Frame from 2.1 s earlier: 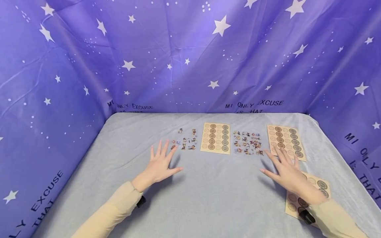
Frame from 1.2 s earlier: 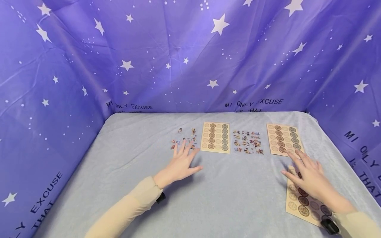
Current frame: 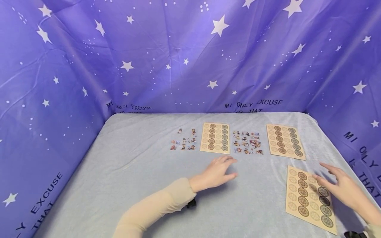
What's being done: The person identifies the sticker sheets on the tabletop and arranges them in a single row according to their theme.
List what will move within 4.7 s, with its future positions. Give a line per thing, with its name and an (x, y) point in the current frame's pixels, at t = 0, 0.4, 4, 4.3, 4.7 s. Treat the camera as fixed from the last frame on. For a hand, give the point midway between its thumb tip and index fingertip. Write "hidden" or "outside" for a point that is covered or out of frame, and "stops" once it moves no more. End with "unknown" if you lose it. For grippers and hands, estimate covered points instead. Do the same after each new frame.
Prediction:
tan sheet of round stickers: (308, 196) (308, 196) (280, 185) (270, 181) (255, 176)
left hand: (241, 168) (251, 171) (264, 178) (254, 175) (241, 170)

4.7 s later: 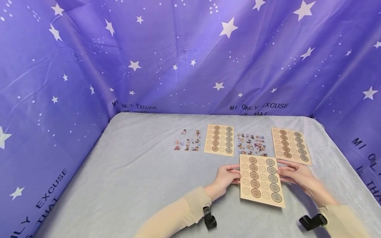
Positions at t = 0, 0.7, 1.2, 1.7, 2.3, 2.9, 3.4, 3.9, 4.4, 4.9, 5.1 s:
tan sheet of round stickers: (260, 179) (238, 172) (225, 171) (213, 167) (197, 165) (181, 165) (167, 165) (156, 166) (145, 167) (139, 169) (137, 169)
left hand: (245, 173) (224, 166) (212, 164) (199, 162) (183, 161) (167, 163) (153, 164) (141, 163) (131, 165) (125, 166) (123, 167)
right hand: (282, 167) (257, 161) (245, 161) (233, 158) (217, 157) (200, 156) (186, 155) (174, 156) (164, 157) (158, 160) (156, 161)

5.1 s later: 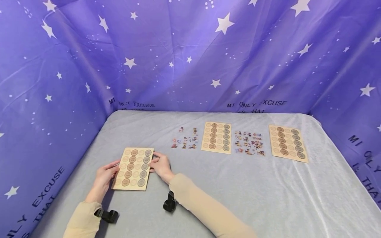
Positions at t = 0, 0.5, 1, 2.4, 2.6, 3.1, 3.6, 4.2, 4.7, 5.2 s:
left hand: (120, 165) (117, 167) (117, 168) (141, 152) (149, 150) (167, 147) (181, 144) (195, 142) (203, 139) (209, 136)
right hand: (153, 159) (150, 162) (149, 162) (176, 154) (183, 152) (200, 148) (213, 144) (227, 140) (231, 139) (232, 137)

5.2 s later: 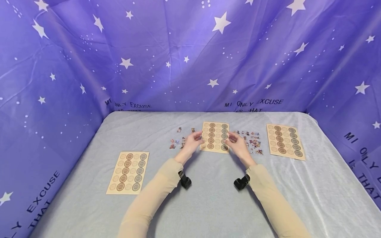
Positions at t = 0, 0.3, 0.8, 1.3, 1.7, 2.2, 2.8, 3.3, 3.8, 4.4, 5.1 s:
tan sheet of round stickers: (215, 137) (215, 137) (215, 138) (213, 138) (209, 141) (202, 146) (191, 155) (179, 162) (169, 167) (164, 170) (161, 170)
left hand: (207, 136) (207, 137) (204, 137) (202, 137) (197, 139) (190, 145) (178, 154) (165, 162) (155, 168) (150, 171) (147, 171)
right hand: (230, 137) (231, 137) (234, 137) (232, 139) (228, 142) (222, 147) (210, 156) (199, 162) (188, 166) (183, 169) (180, 171)

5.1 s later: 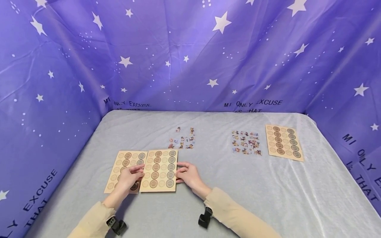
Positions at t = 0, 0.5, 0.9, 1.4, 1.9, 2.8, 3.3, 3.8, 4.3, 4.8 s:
left hand: (145, 171) (145, 172) (146, 172) (145, 172) (148, 164) (173, 154) (189, 151) (206, 149) (225, 149) (244, 149)
right hand: (178, 170) (177, 171) (178, 172) (178, 172) (184, 168) (213, 159) (233, 154) (250, 152) (268, 150) (287, 148)

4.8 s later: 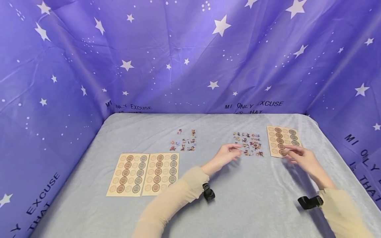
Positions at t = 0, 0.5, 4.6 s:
tan sheet of round stickers: (286, 143) (286, 143) (264, 147)
left hand: (245, 150) (259, 150) (252, 156)
right hand: (289, 149) (298, 146) (284, 148)

